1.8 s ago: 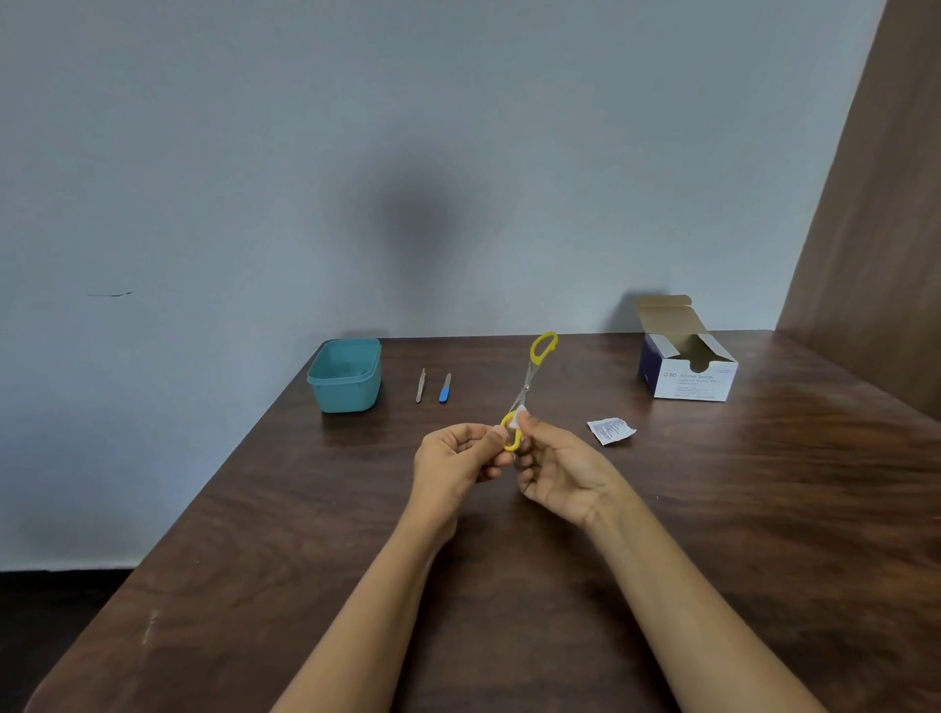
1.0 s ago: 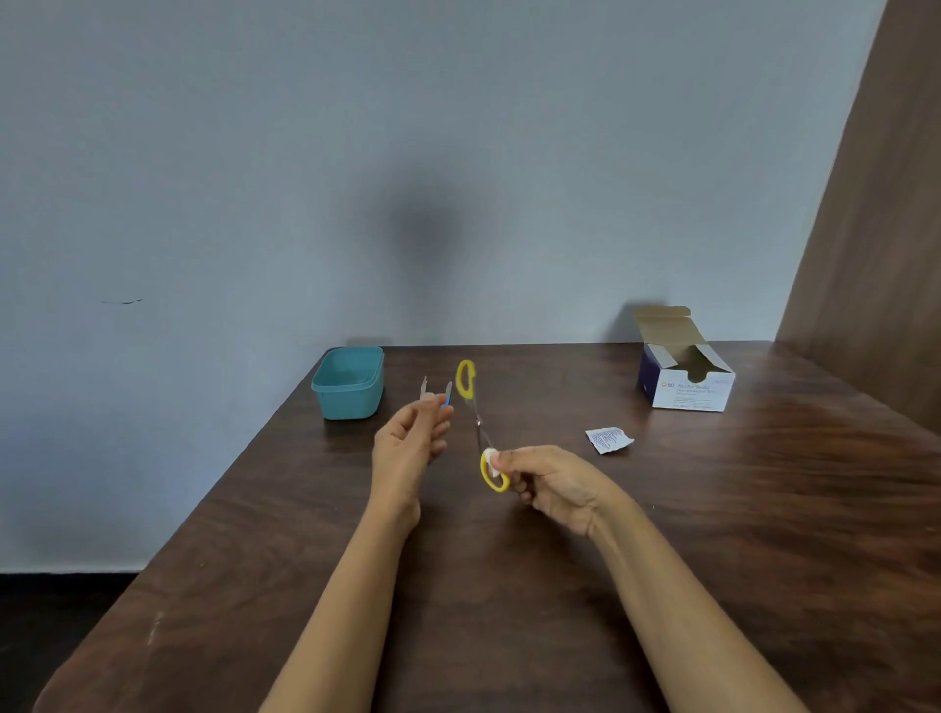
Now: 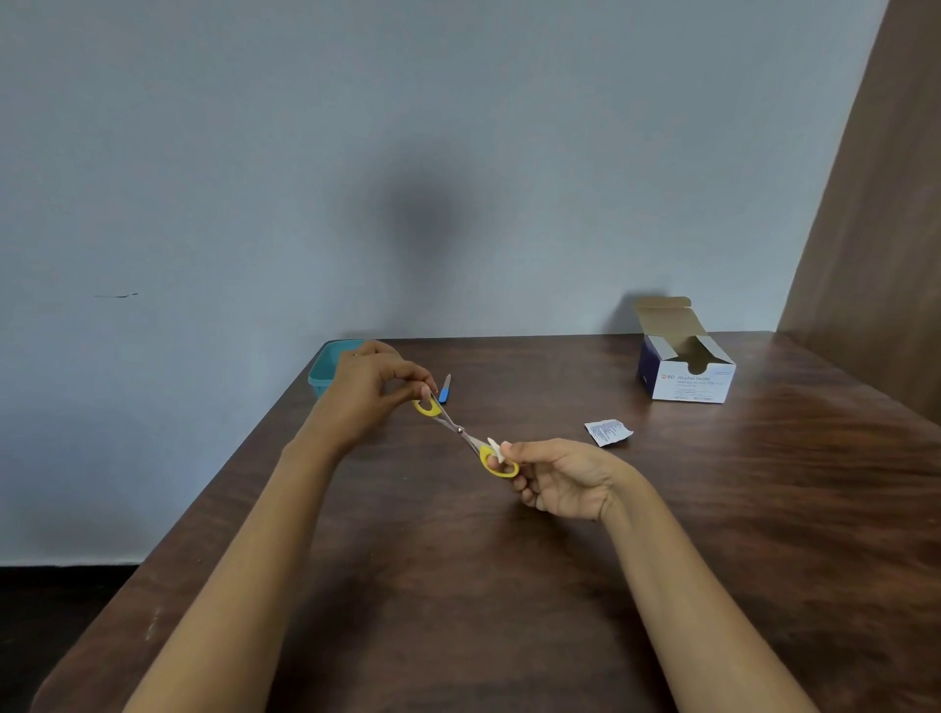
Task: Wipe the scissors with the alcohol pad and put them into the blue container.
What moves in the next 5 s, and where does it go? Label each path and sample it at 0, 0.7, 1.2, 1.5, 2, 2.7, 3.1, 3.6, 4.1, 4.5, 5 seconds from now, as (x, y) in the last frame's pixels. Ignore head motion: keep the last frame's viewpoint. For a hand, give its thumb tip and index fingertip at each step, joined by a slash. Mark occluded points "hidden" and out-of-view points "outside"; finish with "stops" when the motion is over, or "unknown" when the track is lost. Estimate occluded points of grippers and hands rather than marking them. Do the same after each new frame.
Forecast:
yellow-handled scissors: (460, 429) (466, 428) (470, 427) (477, 419) (498, 398) (512, 436) (494, 426) (498, 426) (498, 407) (496, 400) (501, 398)
white alcohol pad: (496, 448) (502, 441) (512, 431) (529, 416) (551, 371) (517, 387) (494, 420) (498, 413) (543, 378) (539, 398) (514, 415)
left hand: (428, 391)/(439, 387) (427, 389)/(438, 391) (430, 398)/(436, 389) (435, 396)/(440, 392) (457, 401)/(460, 405) (471, 412)/(479, 420) (465, 404)/(473, 411) (478, 410)/(480, 416) (457, 398)/(468, 401) (452, 395)/(464, 388) (455, 393)/(470, 378)
right hand: (493, 453)/(486, 466) (495, 447)/(510, 452) (521, 436)/(508, 449) (527, 419)/(516, 432) (542, 378)/(532, 375) (513, 390)/(510, 394) (491, 421)/(493, 424) (495, 414)/(492, 419) (542, 382)/(542, 374) (544, 403)/(541, 401) (510, 411)/(510, 410)

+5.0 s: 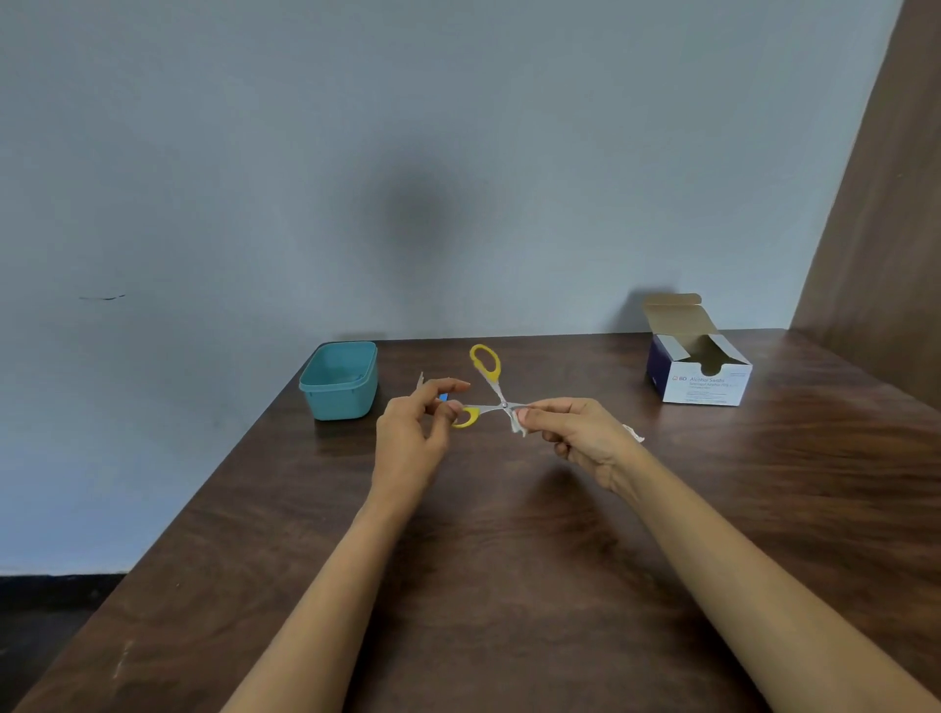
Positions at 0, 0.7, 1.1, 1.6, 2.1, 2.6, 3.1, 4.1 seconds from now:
yellow-handled scissors: (503, 404) (512, 397) (511, 389) (506, 383) (524, 390) (522, 403) (524, 421) (503, 416)
white alcohol pad: (518, 422) (502, 413) (499, 415) (526, 388) (543, 382) (573, 369) (552, 360) (496, 394)
left hand: (453, 400)/(469, 383) (459, 398)/(470, 384) (468, 395)/(473, 383) (456, 391)/(465, 386) (481, 402)/(489, 404) (476, 405)/(489, 410) (481, 407)/(487, 402) (491, 408)/(485, 385)
right hand: (513, 419)/(513, 417) (498, 410)/(499, 408) (498, 409)/(501, 409) (525, 399)/(530, 391) (529, 391)/(536, 387) (560, 377)/(566, 378) (552, 370)/(548, 366) (503, 391)/(496, 386)

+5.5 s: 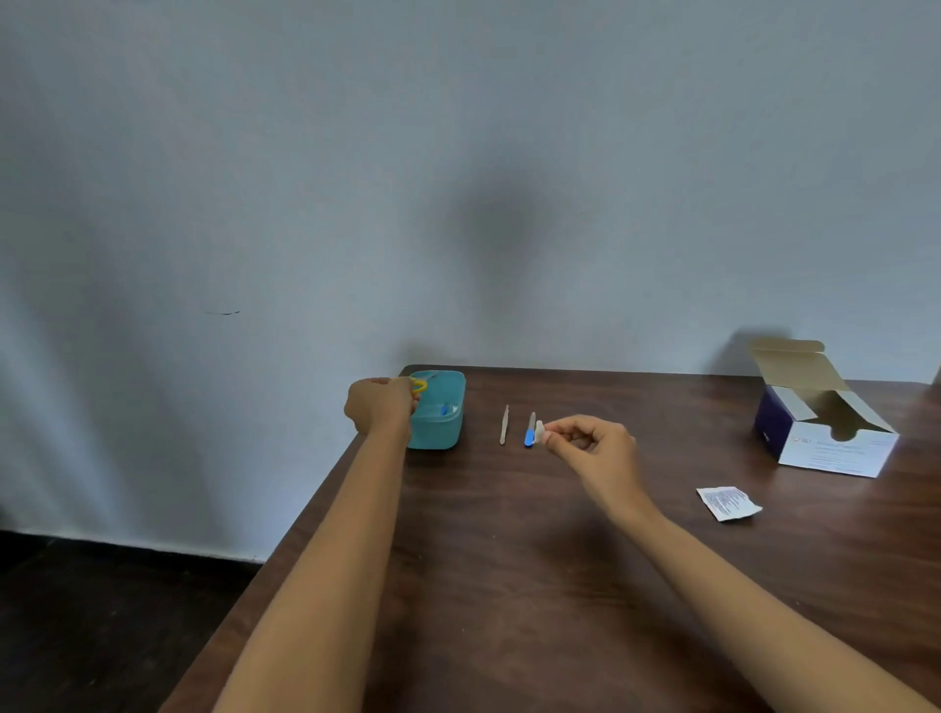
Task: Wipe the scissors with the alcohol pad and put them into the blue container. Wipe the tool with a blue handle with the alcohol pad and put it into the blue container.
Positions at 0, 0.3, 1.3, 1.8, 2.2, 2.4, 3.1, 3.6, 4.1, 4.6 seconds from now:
white alcohol pad: (540, 431) (524, 431) (533, 426) (587, 419) (609, 419) (615, 419) (640, 447) (656, 460) (675, 472) (675, 468)
blue-handled nail file: (531, 429) (531, 429) (531, 429) hidden hidden hidden (619, 476) (632, 503) (643, 511) (643, 505)
left hand: (407, 383)/(400, 385) (409, 395)/(406, 393) (428, 368)/(415, 352) (522, 423)/(513, 422) (522, 424)/(529, 424) (528, 435)/(534, 434) (598, 483)/(608, 497) (606, 513)/(618, 530) (619, 521)/(628, 532) (620, 515)/(629, 528)
right hand: (541, 432)/(541, 434) (525, 433)/(526, 431) (536, 429)/(536, 425) (588, 424)/(590, 420) (609, 425)/(613, 424) (613, 429)/(617, 424) (640, 459)/(637, 453) (652, 473)/(649, 467) (660, 485)/(667, 477) (666, 486)/(668, 476)

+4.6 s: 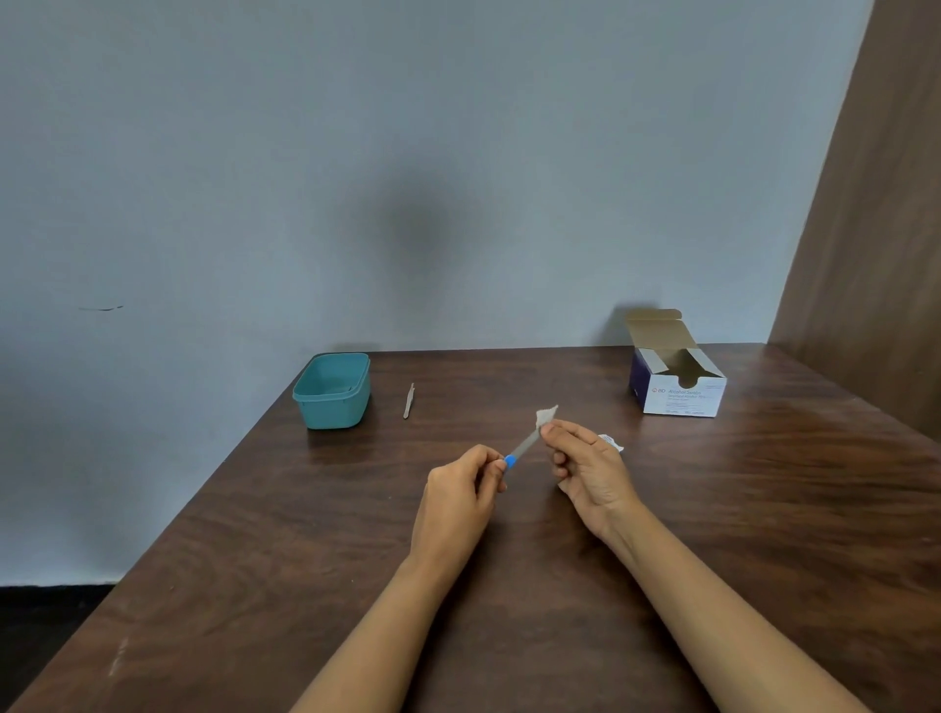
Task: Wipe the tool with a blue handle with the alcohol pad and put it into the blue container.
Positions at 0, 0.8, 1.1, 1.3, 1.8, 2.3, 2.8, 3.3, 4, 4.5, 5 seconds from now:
white alcohol pad: (545, 416) (552, 420) (555, 417) (556, 418) (551, 419) (556, 412) (514, 451) (515, 454) (541, 425) (509, 445) (536, 429)
left hand: (499, 462)/(506, 472) (509, 462)/(515, 472) (512, 464)/(518, 473) (512, 464)/(517, 471) (513, 466)/(517, 475) (516, 464)/(522, 475) (508, 454)/(513, 471) (508, 455)/(517, 470) (500, 451)/(507, 447) (504, 450)/(505, 442) (500, 454)/(487, 437)
right hand: (538, 433)/(539, 424) (546, 425)/(542, 422) (543, 428)/(541, 431) (547, 423)/(544, 429) (547, 426)/(546, 429) (551, 422)/(553, 422) (525, 446)/(516, 443) (526, 444)/(516, 447) (552, 420)/(542, 421) (522, 445)/(513, 443) (548, 425)/(538, 423)

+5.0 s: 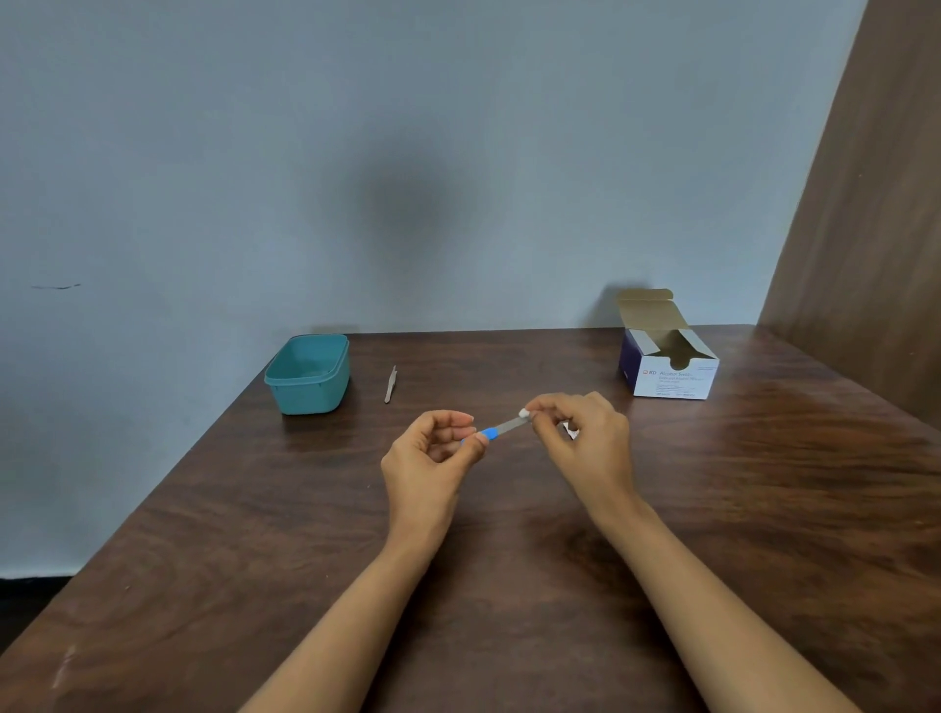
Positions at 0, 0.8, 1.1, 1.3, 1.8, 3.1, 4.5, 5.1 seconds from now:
white alcohol pad: (523, 413) (528, 414) (498, 439) (522, 428) (546, 422) (492, 428) (513, 424) (516, 421)
blue-handled nail file: (501, 428) (505, 436) (492, 439) (499, 434) (502, 429) (499, 415) (516, 412) (521, 411)
left hand: (486, 440)/(472, 422) (486, 441)/(474, 431) (492, 439)/(481, 429) (483, 437)/(476, 426) (479, 433)/(468, 426) (494, 451)/(476, 446) (501, 452)/(508, 476) (506, 454)/(513, 473)
right hand: (536, 409)/(526, 407) (535, 408)/(529, 411) (505, 431)/(499, 434) (526, 419)/(520, 421) (556, 414)/(549, 420) (500, 437)/(495, 430) (499, 433)/(502, 433) (506, 433)/(509, 429)

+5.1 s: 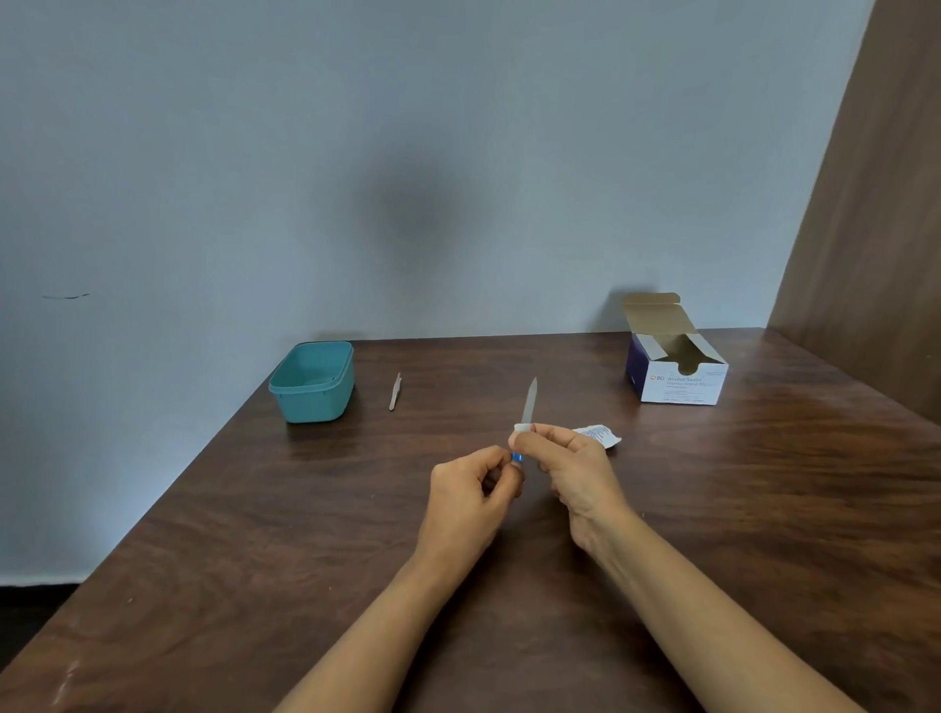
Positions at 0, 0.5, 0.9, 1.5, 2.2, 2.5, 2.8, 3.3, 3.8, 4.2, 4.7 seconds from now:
white alcohol pad: (522, 429) (520, 429) (527, 426) (517, 412) (510, 429) (508, 433) (512, 427) (508, 430) (507, 415) (513, 425) (522, 425)
blue-handled nail file: (526, 419) (525, 419) (527, 416) (522, 400) (521, 401) (519, 403) (520, 401) (519, 403) (510, 402) (519, 397) (521, 397)
left hand: (512, 463)/(519, 483) (508, 462)/(519, 484) (511, 457)/(524, 478) (516, 434)/(529, 452) (510, 435)/(516, 461) (509, 437)/(516, 462) (511, 440)/(518, 466) (512, 440)/(520, 464) (509, 433)/(516, 460) (517, 435)/(522, 464) (487, 411)/(501, 425)
right hand: (512, 442)/(514, 438) (507, 443)/(507, 444) (515, 431)/(500, 433) (534, 411)/(522, 412) (511, 412)/(499, 424) (505, 415)/(503, 425) (514, 407)/(500, 418) (504, 411)/(504, 426) (500, 418)/(494, 411) (510, 403)/(497, 417) (518, 400)/(504, 418)

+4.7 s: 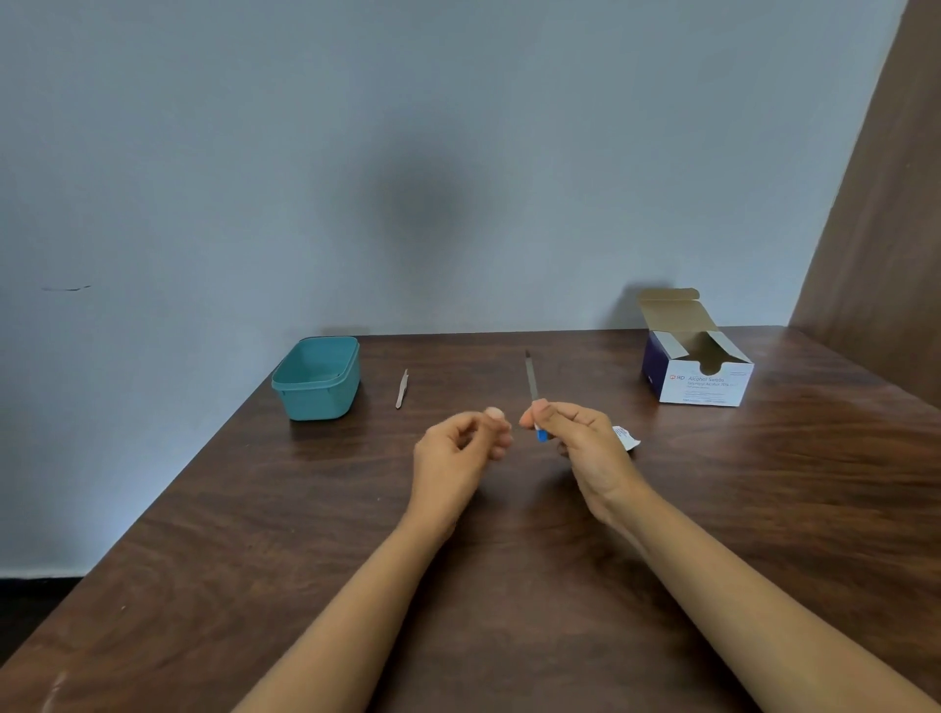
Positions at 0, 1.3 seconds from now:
white alcohol pad: (537, 426) (506, 450)
blue-handled nail file: (535, 397) (493, 421)
right hand: (532, 400)/(517, 419) (493, 460)/(490, 462)

